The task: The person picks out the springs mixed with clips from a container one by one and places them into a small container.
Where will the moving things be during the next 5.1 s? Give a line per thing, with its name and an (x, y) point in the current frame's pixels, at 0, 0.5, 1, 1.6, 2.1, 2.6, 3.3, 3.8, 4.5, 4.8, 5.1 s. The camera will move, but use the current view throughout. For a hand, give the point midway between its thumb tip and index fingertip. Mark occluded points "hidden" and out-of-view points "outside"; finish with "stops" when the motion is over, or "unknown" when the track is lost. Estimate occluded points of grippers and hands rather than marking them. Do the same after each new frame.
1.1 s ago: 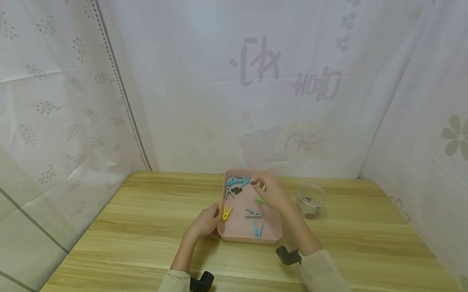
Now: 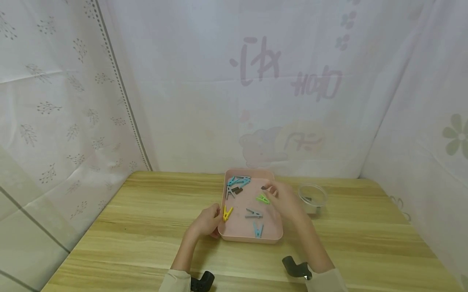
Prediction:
small dark metal spring: (265, 187) (269, 188) (274, 187) (283, 185) (293, 184) (303, 184) (311, 186) (315, 187) (314, 190) (313, 191) hidden
right hand: (272, 191) (277, 191) (283, 189) (292, 188) (301, 186) (311, 186) (321, 188) (325, 190) stops

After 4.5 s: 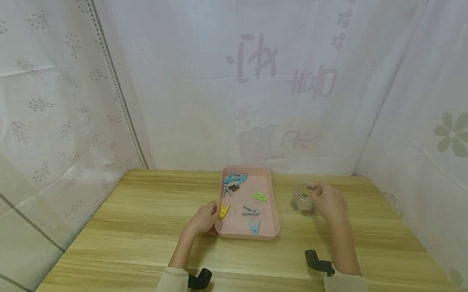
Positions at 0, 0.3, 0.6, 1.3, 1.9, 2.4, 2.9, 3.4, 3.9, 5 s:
right hand: (320, 191) (319, 192) (320, 189) (316, 185) (307, 183) (297, 181) (287, 179) (278, 178) (270, 181) (253, 183)

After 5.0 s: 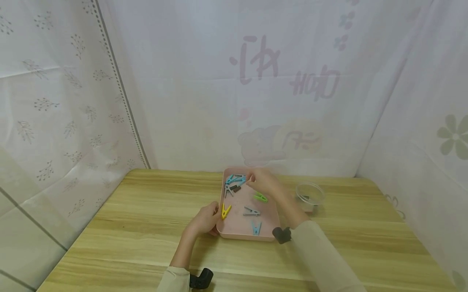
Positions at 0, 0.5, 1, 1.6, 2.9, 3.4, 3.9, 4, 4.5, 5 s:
small dark metal spring: (238, 189) (238, 189) (238, 189) (238, 189) (239, 189) (240, 186) (243, 184) (244, 183) (246, 183) (248, 183)
right hand: (255, 183) (251, 184) (249, 185) (247, 188) (247, 193) (248, 191) (251, 187) (251, 187) (253, 186) (255, 186)

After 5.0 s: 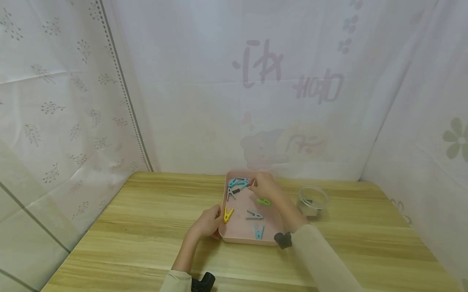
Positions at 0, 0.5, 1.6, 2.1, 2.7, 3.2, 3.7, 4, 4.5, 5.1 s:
small dark metal spring: (250, 185) (251, 185) (258, 185) (264, 186) (276, 185) (286, 186) (295, 185) (298, 185) (304, 186) (309, 188)
right hand: (257, 189) (257, 189) (266, 188) (272, 188) (283, 187) (294, 188) (302, 188) (306, 189) (311, 189) (315, 191)

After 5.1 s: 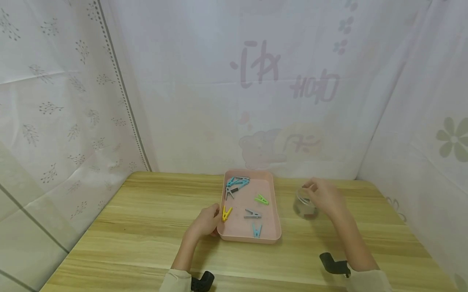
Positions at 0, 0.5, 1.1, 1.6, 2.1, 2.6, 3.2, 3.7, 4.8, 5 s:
small dark metal spring: (306, 187) (308, 190) (311, 193) (310, 195) hidden hidden hidden hidden hidden hidden
right hand: (312, 190) (316, 193) (319, 197) (319, 198) (320, 193) (320, 190) (315, 184) (306, 183) (286, 181) (282, 180)

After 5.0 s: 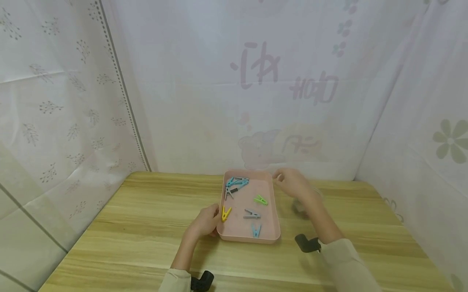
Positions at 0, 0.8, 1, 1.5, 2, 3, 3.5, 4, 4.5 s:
right hand: (282, 181) (266, 184) (262, 184) (254, 187) (249, 187) (243, 190) stops

